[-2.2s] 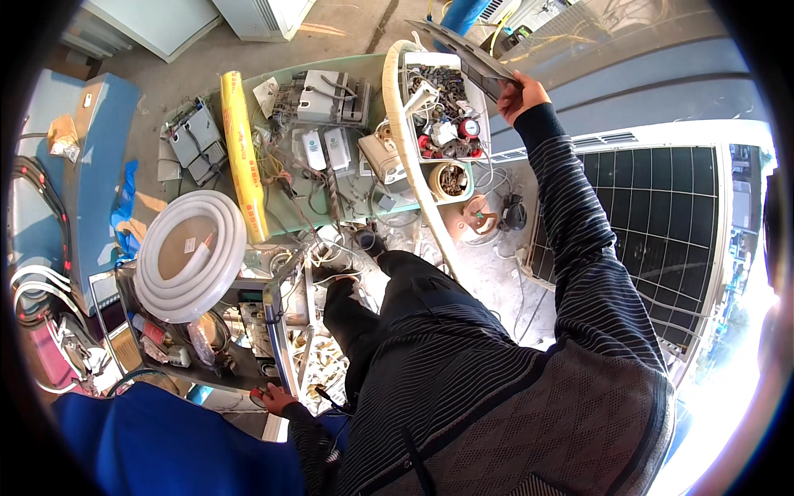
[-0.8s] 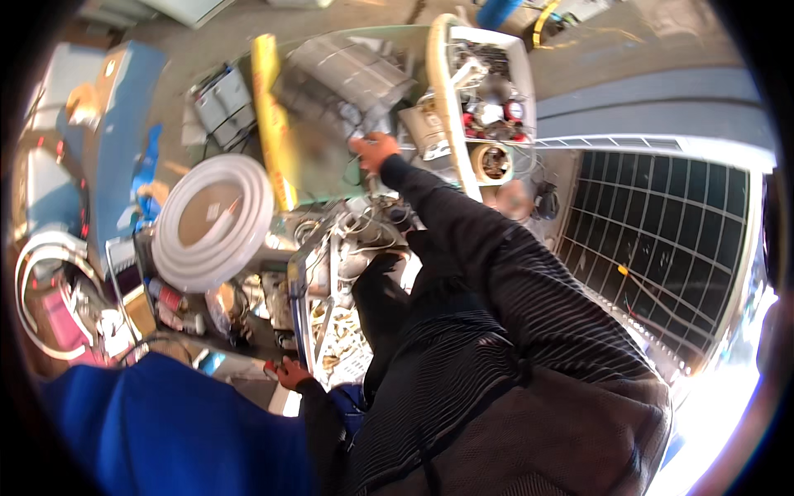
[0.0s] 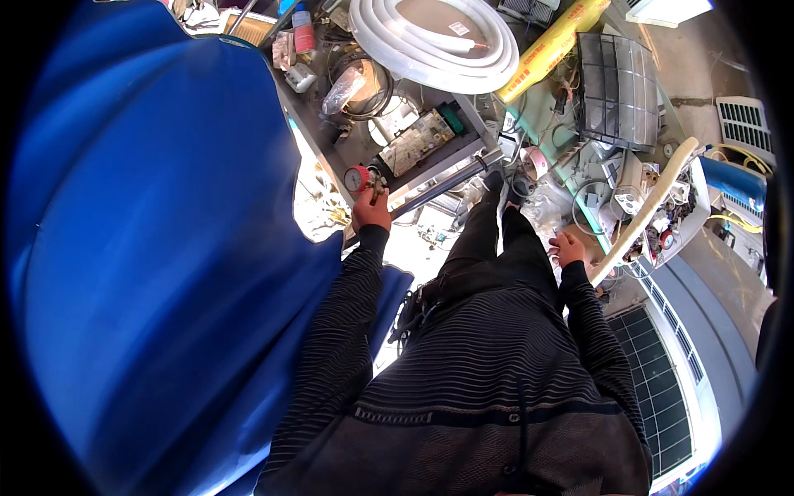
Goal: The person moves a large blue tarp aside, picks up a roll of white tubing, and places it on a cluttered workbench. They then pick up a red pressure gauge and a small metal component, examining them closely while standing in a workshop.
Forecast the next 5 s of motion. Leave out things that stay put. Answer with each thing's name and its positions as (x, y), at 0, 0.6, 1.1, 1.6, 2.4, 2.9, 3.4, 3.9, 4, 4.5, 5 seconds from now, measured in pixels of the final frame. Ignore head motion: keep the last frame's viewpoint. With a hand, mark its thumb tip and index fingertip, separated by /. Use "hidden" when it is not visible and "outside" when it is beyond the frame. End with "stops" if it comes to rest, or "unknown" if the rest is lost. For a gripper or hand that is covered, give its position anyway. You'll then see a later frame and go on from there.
red pressure gauge: (357, 180) (356, 170) (336, 102) hidden hidden hidden hidden hidden hidden hidden hidden
red pressure gauge: (652, 233) (652, 233) (652, 233) (652, 233) (652, 233) (652, 233) (654, 232) (688, 255) (683, 256) (627, 270) (592, 284)
left hand: (386, 190)/(381, 194) (375, 181)/(368, 181) (330, 114)/(320, 106) (344, 77)/(329, 79) (419, 135)/(410, 136) (402, 130)/(399, 129) (442, 138)/(427, 132) (489, 144)/(489, 112) (542, 163)/(550, 131) (617, 247)/(612, 244) (607, 252)/(595, 253)
right hand: (558, 232)/(555, 233) (578, 272)/(576, 274) (563, 282)/(559, 285) (572, 290)/(568, 290) (635, 243)/(627, 244) (647, 232)/(640, 231) (655, 226)/(648, 220) (689, 253)/(680, 243) (686, 255)/(675, 245) (651, 271)/(637, 268) (634, 258)/(620, 254)

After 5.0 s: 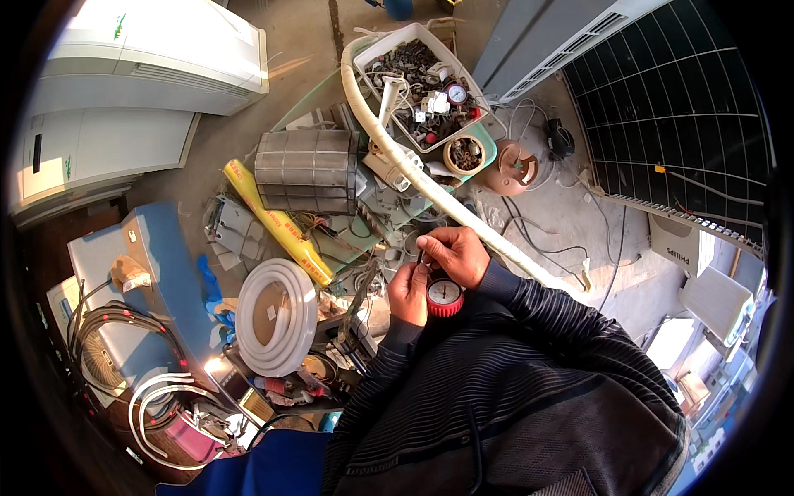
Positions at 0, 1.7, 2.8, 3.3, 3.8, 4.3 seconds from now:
grey mesh air filter: (306, 170) (306, 170) (306, 170) (299, 176) (322, 172) (313, 189)
red pressure gauge: (444, 296) (460, 289) (415, 368) (427, 360) (426, 343) (403, 253)
left hand: (422, 264)/(427, 270) (447, 269)/(469, 276) (389, 343)/(400, 337) (399, 338)/(409, 331) (401, 316)/(409, 311) (378, 249)/(376, 246)
right hand: (423, 241)/(424, 250) (452, 229)/(445, 245) (335, 245)/(330, 228) (317, 207)/(315, 200) (368, 202)/(377, 195) (369, 201)/(377, 208)

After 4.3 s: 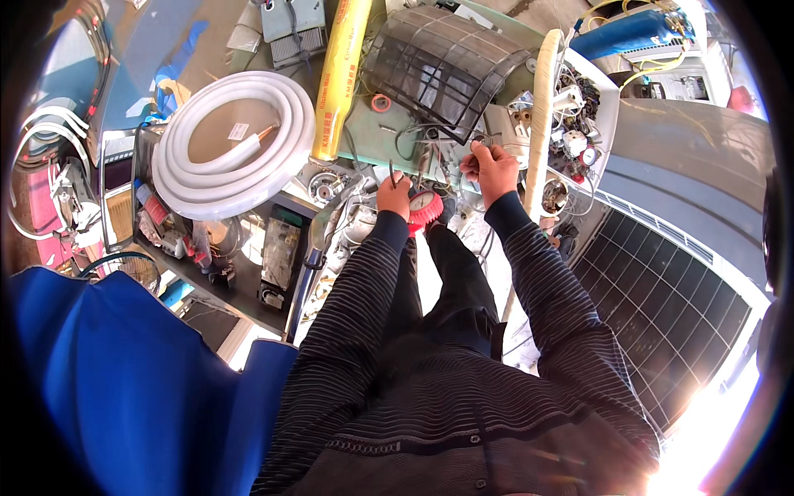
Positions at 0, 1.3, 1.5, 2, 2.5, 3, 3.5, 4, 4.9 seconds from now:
red pressure gauge: (424, 206) (400, 193) (402, 202) (393, 197) (402, 200) (406, 201) (408, 208) (397, 203) (365, 192)
thin coiled copper tube: hidden (443, 165) (439, 168) (424, 161) (433, 156) (426, 158) (430, 156) (429, 171) (428, 173)
left hand: (406, 179)/(401, 173) (388, 158)/(382, 160) (391, 164)/(384, 164) (383, 158)/(378, 163) (398, 159)/(391, 157) (409, 164)/(403, 167) (415, 169)/(407, 173) (398, 162)/(396, 165) (365, 147)/(368, 149)
right hand: (476, 143)/(472, 155) (444, 177)/(445, 177) (436, 176)/(439, 173) (414, 181)/(422, 176) (416, 169)/(424, 170) (415, 169)/(425, 162) (419, 161)/(432, 164) (422, 185)/(431, 171) (437, 183)/(426, 205)

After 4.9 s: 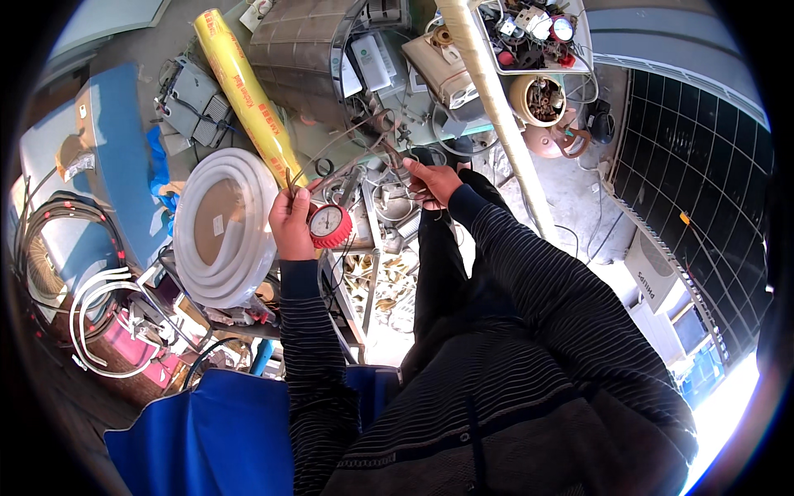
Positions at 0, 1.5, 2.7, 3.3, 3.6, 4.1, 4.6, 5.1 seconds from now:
red pressure gauge: (329, 224) (322, 171) (275, 238) (303, 255) (330, 287) (396, 321) (433, 362) (452, 335)
thin coiled copper tube: (387, 159) (401, 137) (351, 183) (401, 198) (431, 217) (492, 211) (568, 248) (544, 273)
left hand: (301, 188)/(309, 184) (290, 147)/(301, 144) (236, 207)/(251, 196) (253, 221)/(266, 205) (256, 235)/(274, 201) (391, 257)/(411, 232) (481, 324)/(485, 296) (481, 301)/(476, 276)
right hand: (407, 157)/(413, 182) (407, 161)/(405, 154) (417, 115)/(408, 109) (420, 139)/(395, 166) (451, 174)/(413, 192) (572, 198)/(557, 204) (636, 221)/(624, 226) (582, 290)/(582, 269)

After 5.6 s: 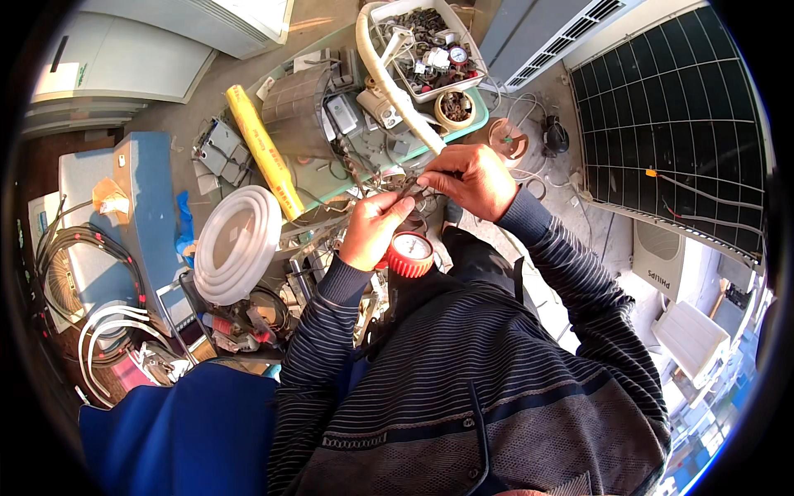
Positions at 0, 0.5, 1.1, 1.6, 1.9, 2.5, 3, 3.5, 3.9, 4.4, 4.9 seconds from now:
red pressure gauge: (409, 254) (430, 251) (411, 237) (370, 217) (357, 205) (372, 219) (367, 173) (400, 211) (421, 233) (455, 250) (465, 258)
thin coiled copper tube: (419, 186) (457, 186) (437, 170) (498, 128) (499, 127) (499, 133) (491, 198) (440, 172) (421, 166) (476, 194) (467, 201)
left hand: (411, 199)/(416, 200) (435, 192)/(439, 187) (412, 183)/(415, 181) (351, 178)/(362, 174) (345, 184)/(349, 177) (352, 190)/(355, 182) (352, 158)/(354, 157) (405, 159)/(419, 158) (430, 177)/(431, 146) (480, 219)/(476, 178) (478, 215)/(468, 186)
right hand: (427, 182)/(432, 174) (471, 161)/(463, 172) (444, 167)/(451, 170) (499, 134)/(498, 141) (522, 137)/(518, 134) (529, 144)/(523, 138) (581, 173)/(575, 173) (545, 164)/(539, 161) (509, 155)/(501, 155) (488, 188)/(484, 181) (479, 194)/(475, 188)

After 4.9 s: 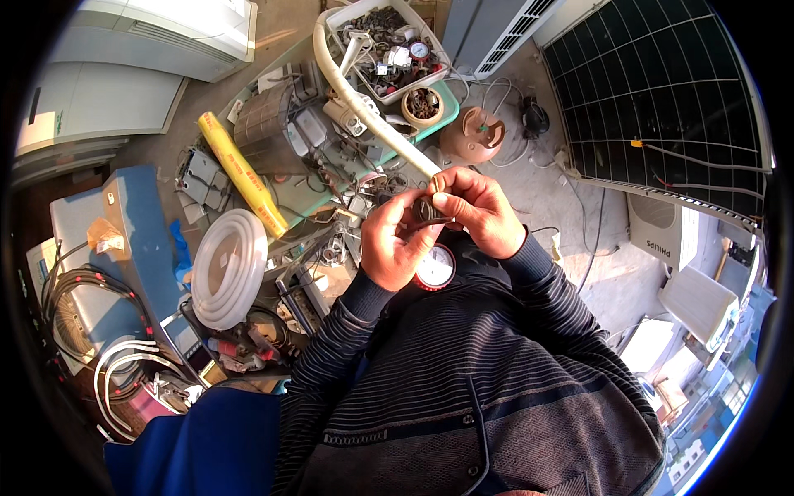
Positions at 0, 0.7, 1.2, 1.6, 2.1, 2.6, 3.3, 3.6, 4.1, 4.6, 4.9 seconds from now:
red pressure gauge: (433, 267) (434, 265) (438, 265) (431, 269) (435, 262) (435, 275) (414, 251) (396, 300) (350, 230) (301, 239) (329, 262)
thin coiled copper tube: (428, 208) (419, 205) (420, 207) (424, 213) (418, 213) (418, 217) (403, 200) (400, 240) (417, 255) (429, 265) (329, 190)
left hand: (441, 221)/(429, 192) (420, 217)/(417, 198) (421, 216)/(418, 194) (430, 231)/(419, 193) (432, 233)/(407, 196) (431, 231)/(407, 194) (419, 212)/(394, 181) (414, 263)/(404, 235) (431, 275)/(420, 252) (380, 297)/(388, 279) (344, 204)/(346, 177)
right hand: (439, 199)/(435, 194) (435, 217)/(430, 204) (447, 225)/(447, 206) (450, 199)/(448, 228) (442, 208)/(436, 225) (439, 208)/(436, 221) (429, 194)/(423, 207) (446, 203)/(437, 199) (478, 191)/(487, 247) (461, 264)/(497, 293) (469, 162)/(454, 149)

